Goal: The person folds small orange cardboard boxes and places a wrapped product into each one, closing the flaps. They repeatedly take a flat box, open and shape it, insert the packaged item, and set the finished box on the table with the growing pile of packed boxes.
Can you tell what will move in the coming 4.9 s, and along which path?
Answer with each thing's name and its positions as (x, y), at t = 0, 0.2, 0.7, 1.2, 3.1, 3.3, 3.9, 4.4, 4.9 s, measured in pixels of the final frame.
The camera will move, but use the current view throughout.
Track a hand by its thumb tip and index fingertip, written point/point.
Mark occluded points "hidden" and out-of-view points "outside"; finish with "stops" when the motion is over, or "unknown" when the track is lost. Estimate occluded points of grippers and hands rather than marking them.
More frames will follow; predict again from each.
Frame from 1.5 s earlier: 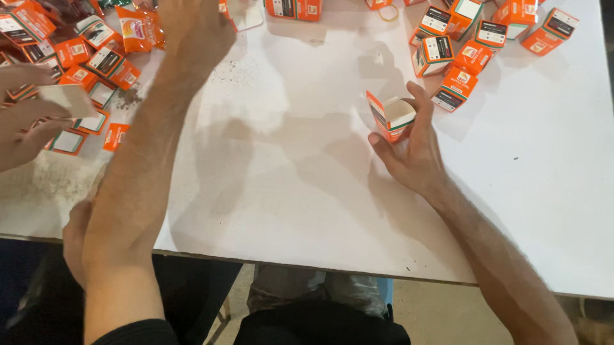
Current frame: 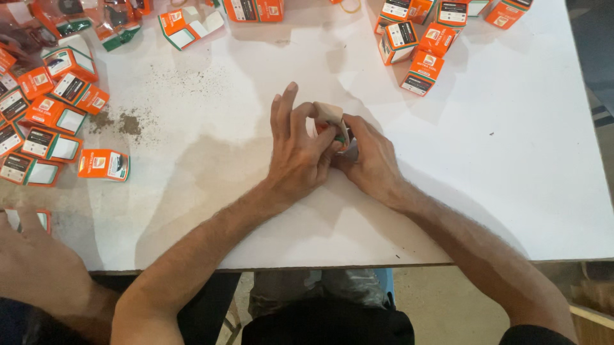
small orange cardboard box: (331, 129) (329, 130) (327, 134) (326, 141) (385, 62) stops
small orange cardboard box: (241, 10) (241, 10) (241, 10) (241, 10) (356, 109) (343, 122) (346, 141) (337, 133) (323, 129)
orange and green plastic product packet: (331, 133) (325, 133) (324, 135) hidden hidden hidden (328, 141) (334, 132) (319, 128)
left hand: (339, 145)/(336, 130) (325, 134)/(312, 108) (308, 124)/(323, 123) (324, 163)/(327, 142) unknown
right hand: (333, 158)/(339, 116) (332, 159)/(340, 114) (334, 157)/(332, 131) (332, 154)/(349, 126) (368, 119)/(355, 89) (335, 145)/(341, 106) (330, 158)/(327, 128) (333, 157)/(331, 117) (337, 155)/(330, 121)

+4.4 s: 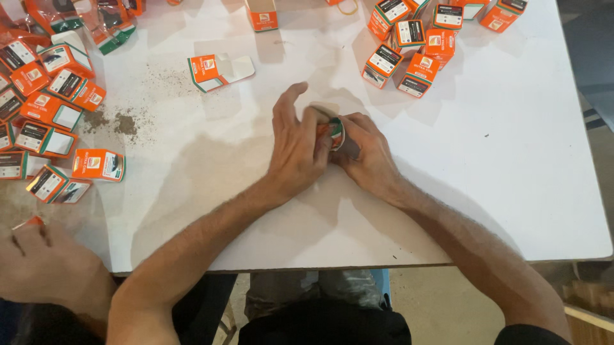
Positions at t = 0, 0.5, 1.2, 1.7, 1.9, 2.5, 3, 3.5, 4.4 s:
small orange cardboard box: (334, 134) (320, 130) (324, 138) (325, 140) (325, 139) (356, 47) stops
small orange cardboard box: (213, 72) (213, 72) (213, 72) (213, 72) (213, 72) (341, 115) (315, 131) (336, 140) (316, 130)
orange and green plastic product packet: (331, 133) (316, 129) hidden hidden hidden hidden hidden hidden hidden
orange and green plastic product packet: hidden hidden hidden hidden hidden hidden (172, 50) (318, 132) (323, 131)
left hand: (322, 135)/(323, 115) (319, 126)/(316, 124) (325, 154)/(326, 133) (312, 157)/(318, 151) (311, 160)/(317, 146) (315, 147)/(329, 111) (173, 67)/(164, 52) (313, 143)/(303, 130) (320, 121)/(317, 112)
right hand: (329, 158)/(328, 118) (334, 156)/(326, 122) (335, 152)/(347, 127) (331, 159)/(335, 123) (334, 148)/(323, 109) (335, 134)/(349, 90) (317, 152)/(324, 107) (328, 157)/(326, 127) (324, 153)/(338, 113)

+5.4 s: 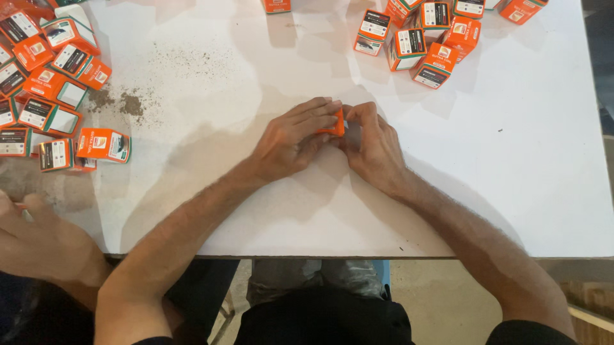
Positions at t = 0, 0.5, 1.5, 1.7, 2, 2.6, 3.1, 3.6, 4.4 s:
small orange cardboard box: (332, 123) (334, 124) (331, 125) (333, 124) (336, 126) (347, 95) (414, 11) stops
small orange cardboard box: (277, 6) (277, 6) (277, 6) (277, 6) (277, 6) (277, 6) (341, 57) (334, 65) (348, 114)
left hand: (324, 140)/(333, 118) (324, 141)/(332, 126) (315, 139)/(334, 124) (323, 133)/(330, 124) (325, 139)/(328, 129) (309, 119)/(316, 98) (313, 67)/(323, 42) unknown
right hand: (337, 139)/(351, 114) (335, 141)/(351, 115) (334, 143)/(349, 119) (335, 143)/(349, 117) (335, 143)/(347, 116) (349, 114)/(343, 73) (335, 81)/(355, 31) (331, 89)/(342, 51) (334, 141)/(342, 105)

